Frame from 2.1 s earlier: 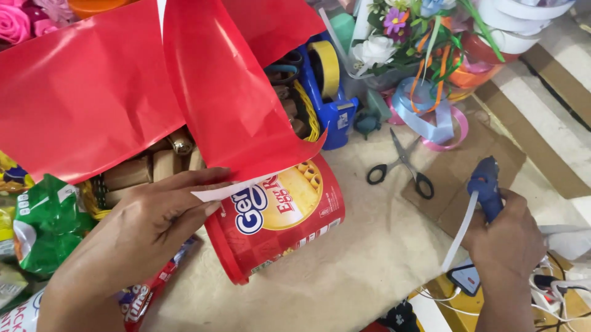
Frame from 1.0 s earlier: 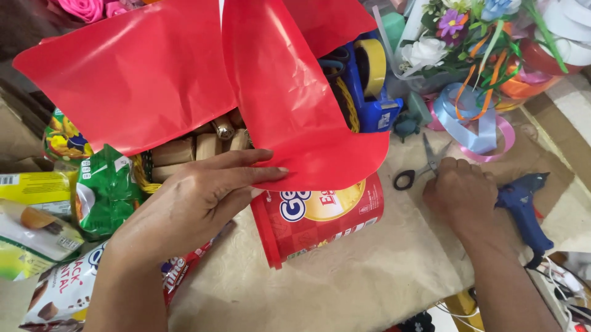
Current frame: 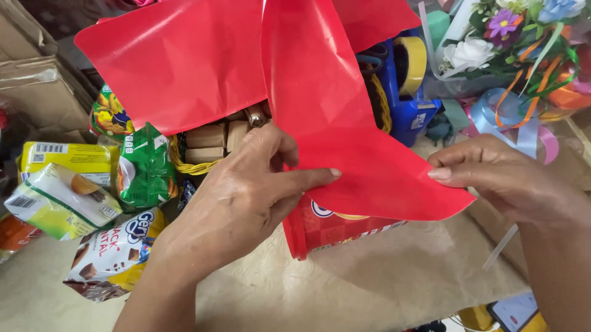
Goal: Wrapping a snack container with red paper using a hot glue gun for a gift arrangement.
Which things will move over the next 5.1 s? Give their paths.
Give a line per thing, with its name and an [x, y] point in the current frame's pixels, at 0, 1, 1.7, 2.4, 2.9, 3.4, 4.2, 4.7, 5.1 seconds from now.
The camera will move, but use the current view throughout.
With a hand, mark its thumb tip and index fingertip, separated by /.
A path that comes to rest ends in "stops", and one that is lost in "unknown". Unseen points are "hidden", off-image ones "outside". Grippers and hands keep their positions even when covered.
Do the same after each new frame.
long glossy red paper strip: [332, 120] [355, 116] [356, 119] [343, 114] [346, 117] [348, 126] stops
red Gery egg roll canister: [342, 214] [342, 214] [342, 214] [342, 214] [343, 201] stops
left hand: [303, 184]/[332, 169] [315, 179]/[322, 164] [322, 219]/[332, 160] [330, 215]/[335, 152] [314, 226]/[329, 168] [306, 225]/[321, 171] [303, 220]/[310, 167] [313, 233]/[318, 165] [307, 232]/[324, 174]
right hand: [431, 172]/[407, 182] [439, 175]/[433, 184] [454, 169]/[446, 176] [454, 189]/[443, 174] [440, 212]/[433, 199] [441, 225]/[431, 207] [431, 219]/[424, 211] [431, 217]/[423, 204] [429, 217]/[422, 206]

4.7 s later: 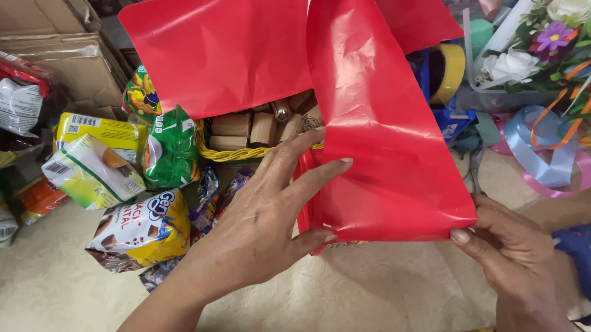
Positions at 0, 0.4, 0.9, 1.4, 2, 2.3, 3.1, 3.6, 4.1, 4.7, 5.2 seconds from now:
left hand: [333, 233]/[347, 163] [327, 231]/[352, 174] [325, 229]/[340, 177] [329, 233]/[338, 171] [328, 231]/[337, 175] [325, 229]/[339, 174] [327, 230]/[340, 175] [328, 234]/[340, 175] [320, 229]/[342, 176] stops
right hand: [454, 231]/[446, 217] [452, 230]/[445, 218] [449, 229]/[444, 217] [451, 228]/[448, 213] [445, 232]/[439, 223] [444, 235]/[437, 223] [444, 232]/[441, 220] [442, 232]/[439, 223] [441, 228]/[438, 228] [441, 229]/[457, 245] [441, 230]/[459, 247]

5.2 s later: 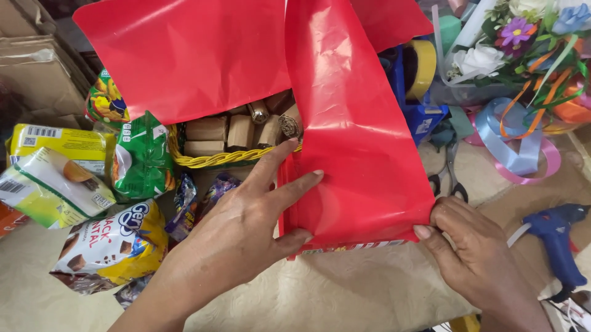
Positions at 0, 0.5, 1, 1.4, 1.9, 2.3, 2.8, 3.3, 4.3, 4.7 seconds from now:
long glossy red paper strip: [350, 124] [350, 124] [349, 125] [348, 124] [348, 126] [345, 123] [339, 123] [343, 129] [330, 127] [329, 126]
left hand: [302, 233]/[318, 175] [300, 233]/[321, 172] [302, 235]/[318, 165] [307, 234]/[313, 163] [307, 234]/[312, 165] [309, 234]/[315, 164] [309, 235]/[315, 163] [302, 255]/[317, 175] [310, 257]/[295, 179] [310, 261]/[297, 181]
right hand: [420, 224]/[439, 241] [416, 221]/[438, 240] [417, 215]/[433, 231] [426, 241]/[436, 237] [343, 276]/[336, 252] [342, 267]/[344, 235] [427, 231]/[428, 197] [419, 164]/[415, 129] [312, 256]/[301, 187] [312, 249]/[306, 170]

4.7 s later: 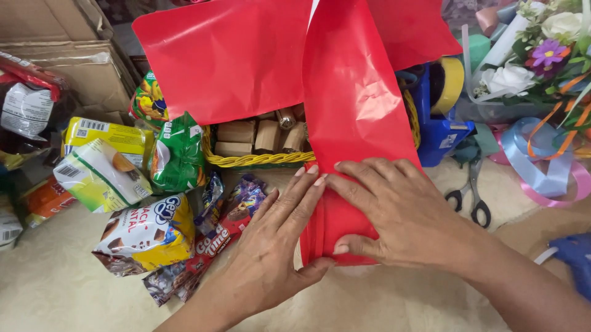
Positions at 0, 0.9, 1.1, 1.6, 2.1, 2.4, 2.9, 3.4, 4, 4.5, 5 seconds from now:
long glossy red paper strip: [357, 134] [358, 131] [357, 129] [355, 128] [366, 126] [372, 132] [353, 126] [367, 135] [391, 132] stops
left hand: [330, 263]/[324, 183] [331, 256]/[331, 187] [332, 253]/[330, 183] [333, 251]/[330, 185] [360, 250]/[368, 234] [350, 266]/[366, 254] [358, 256]/[359, 227] [327, 166]/[316, 161] [332, 180]/[339, 172] [352, 205]/[331, 177] [347, 194]/[333, 190]
right hand: [333, 251]/[332, 175] [354, 265]/[334, 207] [358, 248]/[339, 186] [359, 211]/[342, 159] [374, 191]/[357, 162] [462, 182]/[441, 191] [413, 178]/[400, 168] [417, 186]/[405, 166] [429, 195]/[424, 183] [441, 206]/[416, 190] [434, 212]/[420, 192]

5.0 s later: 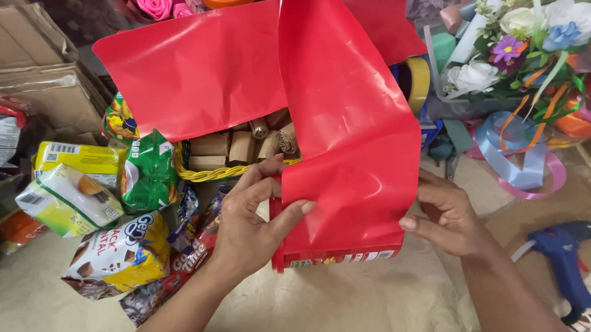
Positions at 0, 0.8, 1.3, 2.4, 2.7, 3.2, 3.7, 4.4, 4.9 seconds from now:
long glossy red paper strip: [351, 134] [344, 134] [339, 135] [330, 134] [330, 134] [320, 136] [322, 134] [319, 134] [323, 131]
left hand: [309, 204]/[298, 200] [312, 217]/[304, 209] [308, 220]/[296, 203] [307, 216]/[301, 205] [304, 215]/[283, 189] [297, 212]/[281, 164] [306, 218]/[296, 177] [307, 219]/[297, 169] [307, 214]/[300, 177]
right hand: [399, 215]/[385, 196] [396, 216]/[388, 203] [400, 225]/[397, 213] [396, 221]/[388, 208] [390, 213]/[384, 191] [392, 212]/[421, 140] [406, 199]/[390, 176] [395, 194]/[386, 170] [397, 195]/[390, 170]

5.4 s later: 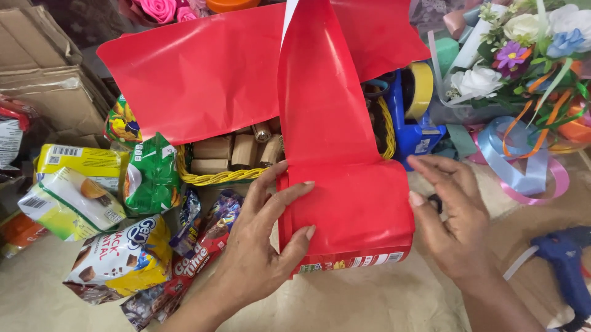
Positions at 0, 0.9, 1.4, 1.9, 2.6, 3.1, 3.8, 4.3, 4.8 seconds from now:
long glossy red paper strip: [330, 136] [330, 136] [331, 131] [327, 134] [350, 136] [345, 139] [328, 142] [354, 138] [352, 138]
red Gery egg roll canister: [345, 219] [347, 215] [346, 211] [345, 219] [347, 228] [353, 240] [353, 242] [360, 222] [363, 212]
left hand: [308, 226]/[311, 185] [358, 248]/[371, 225] [366, 251]/[366, 207] [310, 205]/[278, 169] [315, 210]/[286, 170] [325, 215]/[310, 196] [316, 202]/[300, 206] [339, 233]/[327, 169] [338, 262]/[310, 172]
right hand: [417, 194]/[415, 161] [429, 239]/[417, 218] [423, 239]/[411, 217] [418, 220]/[409, 181] [398, 198]/[384, 191] [388, 185]/[383, 189] [382, 186]/[373, 182] [410, 188]/[405, 174] [399, 201]/[400, 196]

